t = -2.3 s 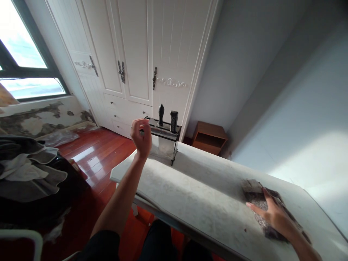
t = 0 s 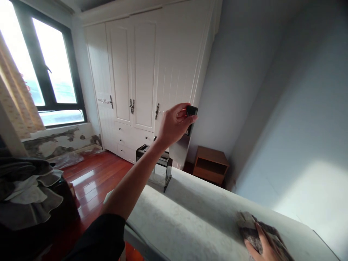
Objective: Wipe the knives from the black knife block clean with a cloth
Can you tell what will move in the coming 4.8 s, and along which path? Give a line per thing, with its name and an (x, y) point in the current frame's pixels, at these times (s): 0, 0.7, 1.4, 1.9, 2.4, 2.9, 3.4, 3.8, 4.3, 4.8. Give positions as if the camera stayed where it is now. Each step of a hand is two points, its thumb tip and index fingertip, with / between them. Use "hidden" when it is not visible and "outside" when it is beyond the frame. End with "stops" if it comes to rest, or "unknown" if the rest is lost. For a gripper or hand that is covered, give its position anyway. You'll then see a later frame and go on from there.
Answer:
steel cleaver with black handle: (190, 122) (216, 186) (225, 192) (229, 196) (232, 204) (222, 201) (213, 192) (214, 189) (212, 191) (216, 203)
brown patterned cloth: hidden (272, 253) (264, 250) (240, 233) (237, 234) (237, 237) (252, 218) (222, 194) (221, 198) (238, 205)
left hand: (196, 118)/(193, 107) (206, 155)/(201, 152) (193, 182)/(194, 181) (196, 191)/(195, 190) (206, 205)/(204, 201) (209, 223)/(213, 216) (211, 204)/(205, 205) (208, 200)/(205, 206) (208, 200)/(204, 206) (213, 218)/(205, 213)

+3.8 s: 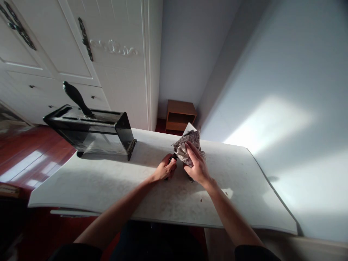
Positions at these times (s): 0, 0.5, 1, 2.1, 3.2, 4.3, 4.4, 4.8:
steel cleaver with black handle: (182, 144) (180, 146) (184, 156) (176, 144) (177, 146) (183, 155) (184, 156) (186, 157)
brown patterned cloth: (190, 147) (188, 151) (203, 152) (197, 158) (194, 166) (201, 153) (202, 150) (207, 154)
left hand: (175, 158)/(174, 162) (176, 158)/(173, 162) (181, 171)/(174, 168) (175, 163)/(169, 161) (169, 152)/(171, 161) (177, 160)/(175, 167) (178, 161)/(175, 168) (179, 163)/(175, 169)
right hand: (188, 162)/(185, 144) (182, 162)/(180, 146) (194, 155)/(200, 139) (189, 165)/(185, 148) (190, 163)/(193, 150) (193, 149)/(194, 138) (194, 147)/(197, 135) (203, 146)/(202, 140)

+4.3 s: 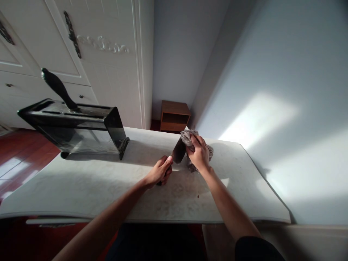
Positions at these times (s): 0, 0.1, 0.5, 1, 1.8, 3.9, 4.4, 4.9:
steel cleaver with black handle: (179, 151) (180, 151) (182, 152) (186, 161) (185, 159) (178, 141) (172, 139) (174, 142)
brown patterned cloth: (197, 148) (198, 146) (202, 150) (212, 147) (209, 151) (187, 159) (179, 161) (185, 162)
left hand: (173, 156)/(171, 164) (173, 157)/(171, 165) (175, 159)/(171, 166) (175, 161)/(175, 172) (173, 160)/(173, 170) (166, 148)/(168, 162) (171, 160)/(164, 167) (172, 160)/(166, 168)
right hand: (188, 145)/(189, 134) (189, 143)/(192, 131) (198, 142)/(197, 136) (213, 141)/(213, 138) (207, 145)/(206, 142) (190, 149)/(184, 147) (177, 169)/(175, 159) (180, 168)/(174, 156)

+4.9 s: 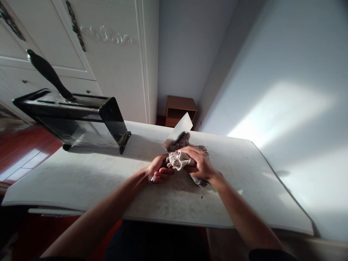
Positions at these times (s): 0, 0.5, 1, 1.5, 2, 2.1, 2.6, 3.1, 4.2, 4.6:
steel cleaver with black handle: (177, 136) (178, 146) (182, 147) (182, 146) (186, 150) (186, 150) (180, 146) (173, 132) (168, 130) (170, 128)
brown patterned cloth: (188, 159) (193, 146) (203, 147) (207, 147) (207, 144) (206, 146) (202, 152) (199, 158) (180, 159) (177, 159)
left hand: (174, 156)/(167, 165) (176, 165)/(169, 170) (177, 165)/(169, 172) (175, 164)/(168, 171) (175, 163)/(172, 176) (175, 162)/(172, 176) (172, 152)/(170, 167) (165, 144)/(167, 158) (161, 143)/(162, 154) (162, 147)/(163, 152)
right hand: (182, 166)/(176, 152) (187, 152)/(189, 138) (203, 141)/(207, 129) (212, 138)/(212, 134) (210, 141)/(210, 133) (209, 141)/(208, 134) (202, 141)/(203, 137) (195, 147)/(200, 146) (183, 153)/(180, 147) (182, 157)/(175, 149)

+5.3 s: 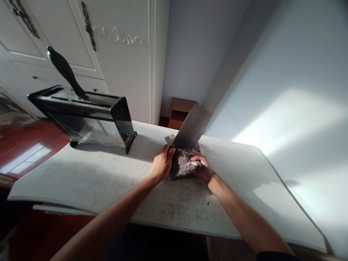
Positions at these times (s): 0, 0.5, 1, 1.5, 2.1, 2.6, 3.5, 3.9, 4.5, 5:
steel cleaver with black handle: (189, 131) (193, 134) (185, 132) (180, 129) (188, 137) (187, 140) (185, 133) (178, 131) (193, 135) (192, 133)
brown patterned cloth: (185, 162) (184, 162) (185, 163) (190, 153) (187, 160) (196, 155) (204, 149) (202, 149) (201, 152) (201, 152)
left hand: (174, 149)/(175, 149) (175, 150)/(177, 150) (170, 145)/(170, 154) (165, 142)/(164, 152) (170, 146)/(169, 155) (169, 147)/(169, 154) (173, 144)/(172, 152) (164, 140)/(167, 151) (174, 151)/(177, 157) (175, 149)/(177, 156)
right hand: (190, 158)/(184, 152) (192, 161)/(190, 156) (193, 159)/(190, 153) (199, 151)/(196, 145) (191, 154)/(190, 144) (203, 144)/(201, 141) (214, 143)/(211, 137) (213, 143)/(210, 134) (188, 164)/(188, 145) (188, 161)/(182, 150)

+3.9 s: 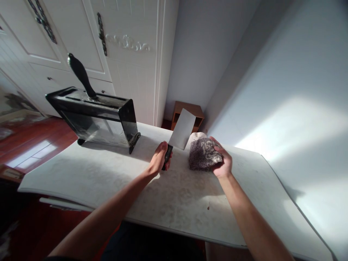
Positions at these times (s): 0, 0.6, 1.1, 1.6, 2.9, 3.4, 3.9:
steel cleaver with black handle: (181, 133) (195, 138) (194, 136) hidden (196, 149) (196, 149) (192, 142)
brown patterned cloth: (204, 152) (203, 156) (203, 155) (203, 155) (199, 163) (200, 159) (205, 154)
left hand: (167, 142)/(169, 152) (177, 153)/(179, 159) (177, 151)/(178, 158) unknown
right hand: (215, 147)/(212, 138) (189, 167)/(190, 147) (190, 164)/(184, 152) (202, 150)/(198, 149) (201, 150)/(203, 146) (208, 147)/(207, 145) (214, 148)/(212, 146)

